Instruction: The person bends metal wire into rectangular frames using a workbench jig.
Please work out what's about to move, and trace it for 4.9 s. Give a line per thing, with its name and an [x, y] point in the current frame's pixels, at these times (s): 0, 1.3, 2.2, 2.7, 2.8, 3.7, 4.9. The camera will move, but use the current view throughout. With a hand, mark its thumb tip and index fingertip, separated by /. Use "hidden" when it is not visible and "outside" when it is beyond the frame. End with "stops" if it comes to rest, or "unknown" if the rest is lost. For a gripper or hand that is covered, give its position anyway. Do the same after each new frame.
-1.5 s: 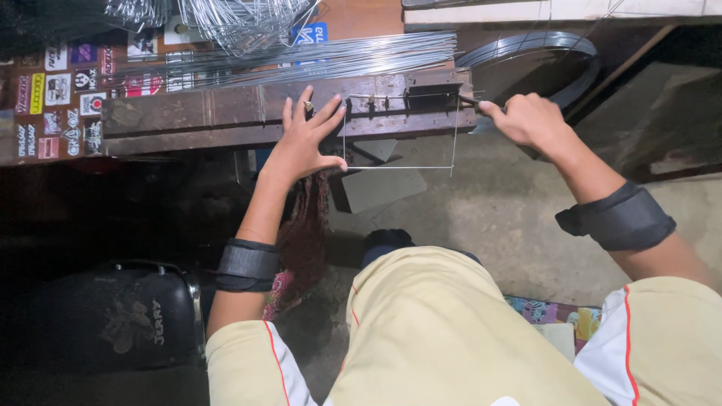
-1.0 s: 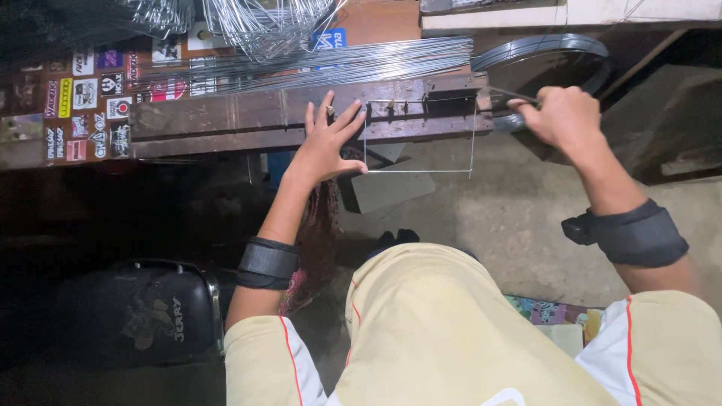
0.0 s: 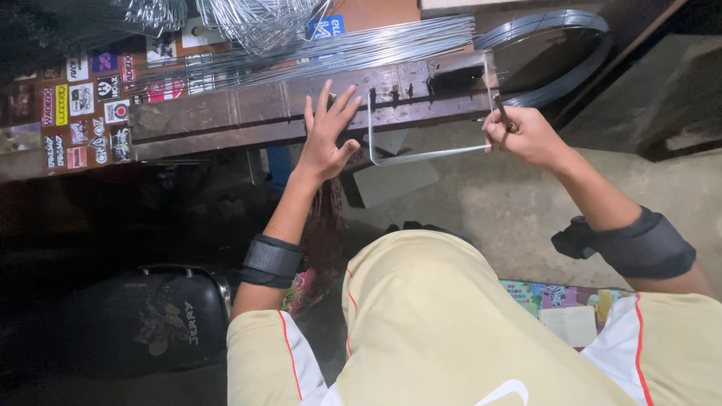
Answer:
rectangular bent wire frame: [430, 117] [460, 126] [465, 137] stops
wire bending tool with wrapped handle: [507, 122] [504, 69] [516, 76] [519, 88] [521, 90] [526, 86] [555, 65]
left hand: [360, 145]/[360, 99] [424, 103]/[422, 70] [427, 118]/[416, 89] [425, 120]/[414, 92] [425, 119]/[415, 90] [426, 120]/[415, 86] [430, 117]/[422, 87]
right hand: [490, 128]/[487, 131] [484, 71]/[502, 66] [499, 72]/[500, 69] [498, 97]/[507, 94] [501, 100]/[506, 98] [511, 95]/[515, 93] [539, 74]/[569, 69]

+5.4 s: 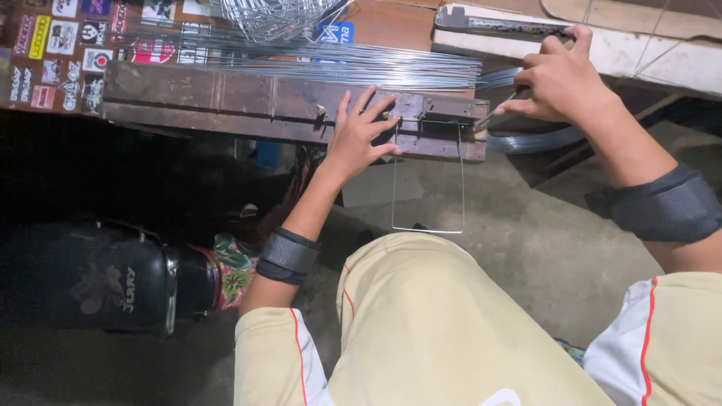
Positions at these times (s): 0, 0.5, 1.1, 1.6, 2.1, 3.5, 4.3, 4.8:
wire bending tool with wrapped handle: [514, 97] [506, 85] [493, 93] [487, 99] [499, 98] [510, 116] [507, 139] [501, 143]
left hand: [397, 154]/[394, 122] [396, 151]/[396, 124] [398, 155]/[398, 126] [399, 154]/[399, 126] [399, 153]/[400, 127] [397, 143]/[400, 124] [393, 141]/[399, 124] [391, 139]/[396, 122]
right hand: [503, 112]/[531, 87] [498, 107]/[511, 71] [493, 111]/[516, 76] [487, 115]/[503, 82] [497, 113]/[522, 85] [498, 120]/[533, 123] [497, 134]/[533, 156] [494, 135]/[516, 167]

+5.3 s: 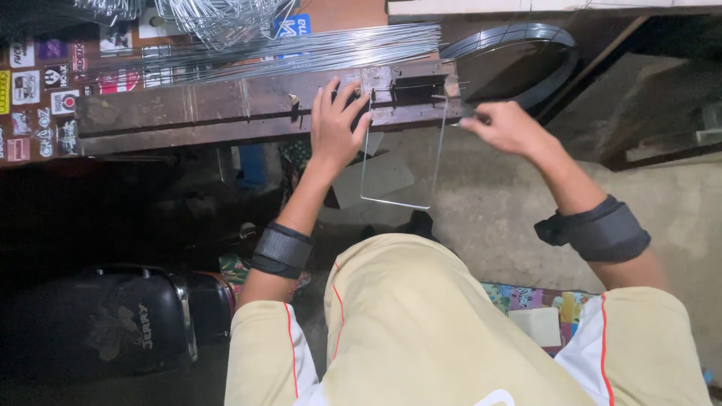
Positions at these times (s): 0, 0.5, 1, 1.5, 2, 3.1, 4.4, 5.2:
rectangular bent wire frame: [404, 150] [408, 145] [409, 134] [412, 130] [411, 130] [412, 143] [406, 101] [282, 84]
wire bending tool with wrapped handle: [481, 117] [456, 136] [457, 117] [462, 112] [463, 109] [466, 121] [476, 94] [386, 30]
left hand: [372, 119]/[370, 98] [377, 142]/[363, 137] [371, 126]/[374, 118] [374, 122]/[372, 124] [373, 121]/[371, 123] [376, 124]/[375, 117] [362, 95]/[365, 67] [232, 69]/[229, 44]
right hand: [466, 120]/[478, 123] [440, 142]/[452, 143] [444, 124]/[448, 137] [445, 115]/[446, 125] [447, 114]/[445, 124] [446, 129]/[440, 134] [452, 94]/[445, 90] [399, 44]/[383, 21]

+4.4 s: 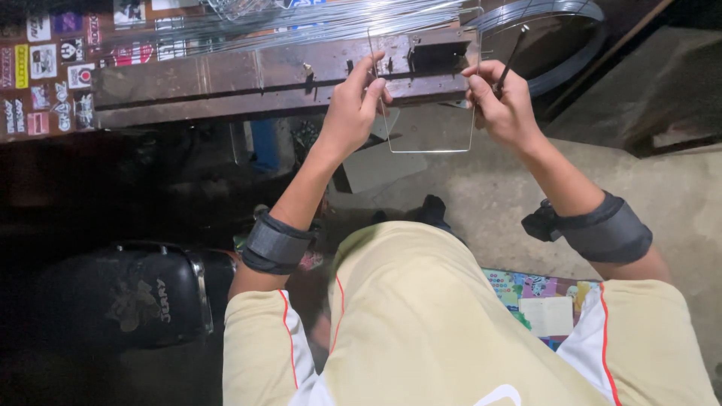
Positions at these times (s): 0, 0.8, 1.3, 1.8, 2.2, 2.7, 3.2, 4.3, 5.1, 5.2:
rectangular bent wire frame: [425, 88] [300, 71] [301, 77] [345, 40] [372, 34] [381, 43] [381, 46] [371, 63] stops
wire bending tool with wrapped handle: [502, 79] [411, 12] [383, 51] [374, 50] stops
left hand: [381, 82]/[384, 52] [250, 55]/[246, 30] [255, 72]/[253, 49] [276, 11]/[286, 12] [317, 16]/outside [331, 26]/outside [325, 23]/outside [286, 9]/[301, 10] [310, 29]/[327, 20] [300, 20]/[315, 13]
right hand: [473, 80]/[466, 76] [418, 28]/[402, 4] [408, 48]/[378, 33] [390, 38]/[375, 3] [420, 43]/[408, 7] [427, 52]/[416, 15] [427, 57]/[416, 20] [427, 67]/[411, 44] [426, 76]/[407, 58] [427, 70]/[411, 46]

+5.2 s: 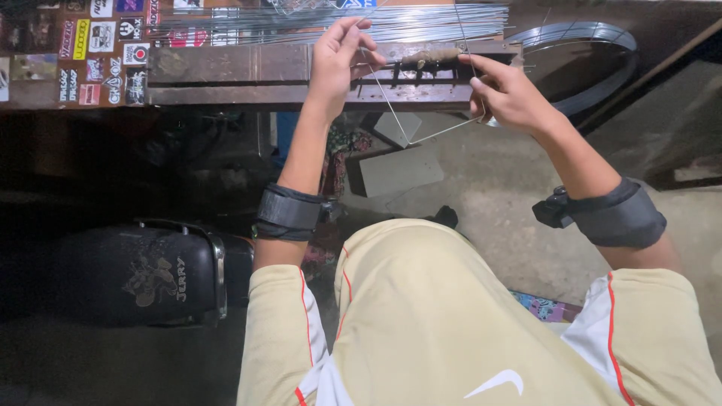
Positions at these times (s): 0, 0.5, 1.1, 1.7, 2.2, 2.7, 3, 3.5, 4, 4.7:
rectangular bent wire frame: [419, 71] [418, 76] [415, 76] [415, 79] [419, 76] [412, 35] outside outside outside hidden
left hand: [357, 28]/[370, 22] [356, 36]/[369, 31] [352, 37]/[366, 35] [356, 47]/[370, 45] [341, 45]/[354, 40] [342, 30]/outside outside outside outside outside
right hand: [472, 85]/[458, 61] [473, 88]/[462, 65] [468, 82]/[457, 72] [465, 87]/[458, 84] [471, 95]/[462, 87] [473, 47]/[460, 45] outside outside outside outside

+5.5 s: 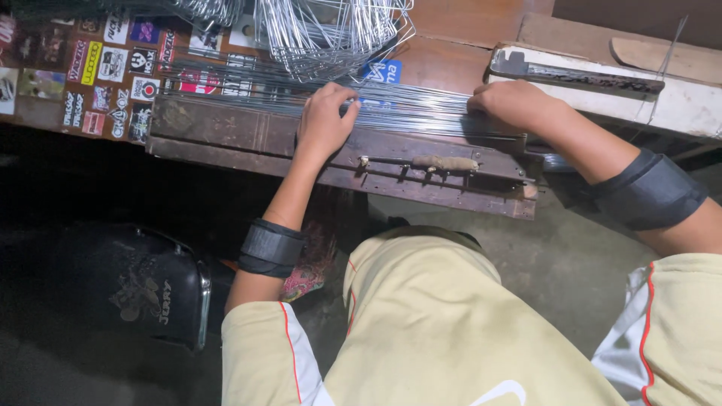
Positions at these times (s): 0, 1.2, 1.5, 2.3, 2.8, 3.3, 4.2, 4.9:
wire bending tool with wrapped handle: [426, 164] [426, 164] [431, 132] [494, 92] [568, 124] [564, 133] [594, 135] [590, 141]
straight metal wire: hidden [357, 63] [309, 85] [319, 98] [497, 108] [531, 116] [532, 128] [529, 128]
left hand: [357, 104]/[356, 97] [316, 81]/[322, 76] [292, 98]/[296, 90] [299, 109]/[304, 103] [405, 107]/[412, 101] [435, 116]/[443, 112] [436, 140]/[424, 118] [432, 136]/[420, 110]
right hand: [491, 115]/[477, 109] [550, 114]/[551, 88] [473, 130]/[454, 117] [505, 102]/[494, 81] [557, 120]/[584, 120] [570, 125]/[575, 123] [599, 131]/[603, 134] [582, 133]/[594, 138]

